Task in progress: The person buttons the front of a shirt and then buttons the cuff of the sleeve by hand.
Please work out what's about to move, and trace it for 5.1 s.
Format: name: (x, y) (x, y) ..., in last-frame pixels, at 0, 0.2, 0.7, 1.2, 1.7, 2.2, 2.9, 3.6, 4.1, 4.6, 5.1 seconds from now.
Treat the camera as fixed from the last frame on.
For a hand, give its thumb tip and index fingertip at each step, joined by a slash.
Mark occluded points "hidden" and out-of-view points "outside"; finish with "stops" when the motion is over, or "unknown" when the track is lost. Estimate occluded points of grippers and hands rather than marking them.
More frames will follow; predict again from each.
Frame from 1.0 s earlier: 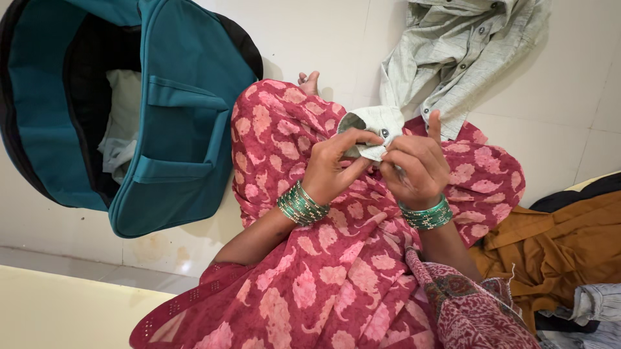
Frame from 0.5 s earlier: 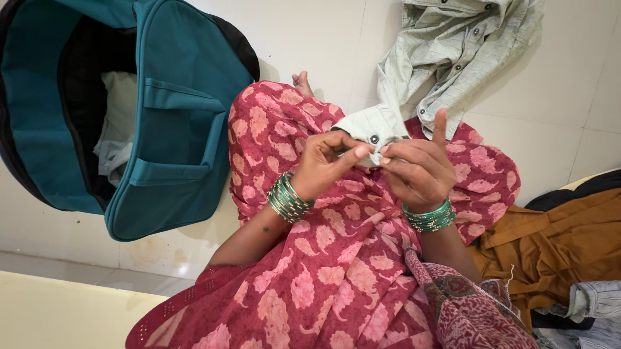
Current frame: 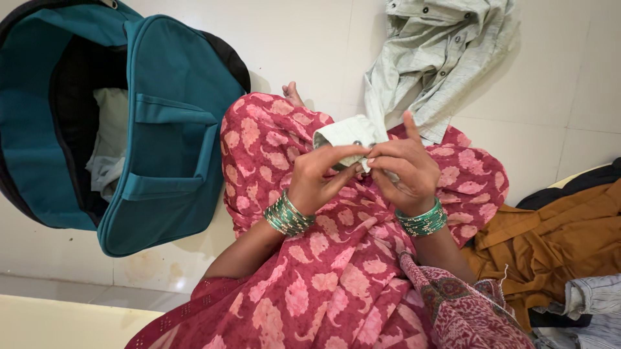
left hand: (356, 166)/(361, 149) (357, 165)/(367, 148) (363, 170)/(367, 150) (355, 165)/(361, 148) (362, 171)/(358, 158) (353, 152)/(355, 138) (357, 143)/(363, 137) (354, 149)/(360, 146) (351, 151)/(360, 147) (351, 154)/(353, 148) (354, 161)/(357, 153)
right hand: (371, 158)/(376, 162) (374, 162)/(378, 161) (381, 158)/(388, 156) (380, 155)/(383, 152) (373, 162)/(375, 156) (365, 150)/(370, 142) (369, 144)/(371, 139) (361, 158)/(368, 148) (359, 156)/(364, 145) (360, 159)/(359, 150) (364, 152)/(367, 145)

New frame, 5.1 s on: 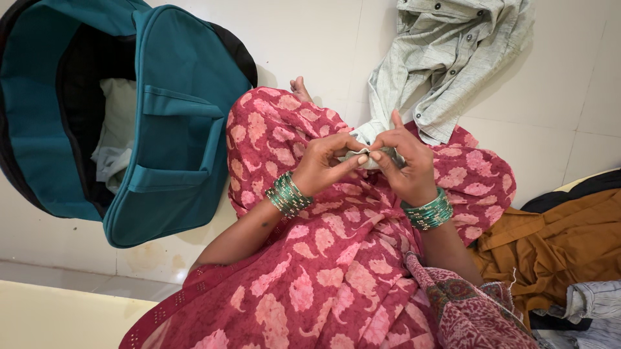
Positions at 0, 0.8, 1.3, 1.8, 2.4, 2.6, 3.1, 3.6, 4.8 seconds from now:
pale grey-green button-up shirt: (434, 59) (435, 61) (435, 60) (435, 60) (433, 59) (434, 59) (434, 60) (436, 58) (446, 63)
left hand: (361, 159)/(364, 151) (366, 157)/(364, 150) (361, 157)/(365, 144) (364, 156)/(369, 143) (370, 164)/(371, 151) (366, 164)/(372, 149) (362, 169)/(370, 153) (355, 173)/(365, 163) (342, 168)/(339, 138)
right hand: (373, 150)/(376, 143) (375, 157)/(374, 144) (377, 153)/(381, 152) (381, 149)/(385, 151) (385, 154)/(391, 155) (383, 153)/(388, 153) (382, 159)/(385, 165) (383, 170)/(389, 168) (356, 163)/(358, 147)

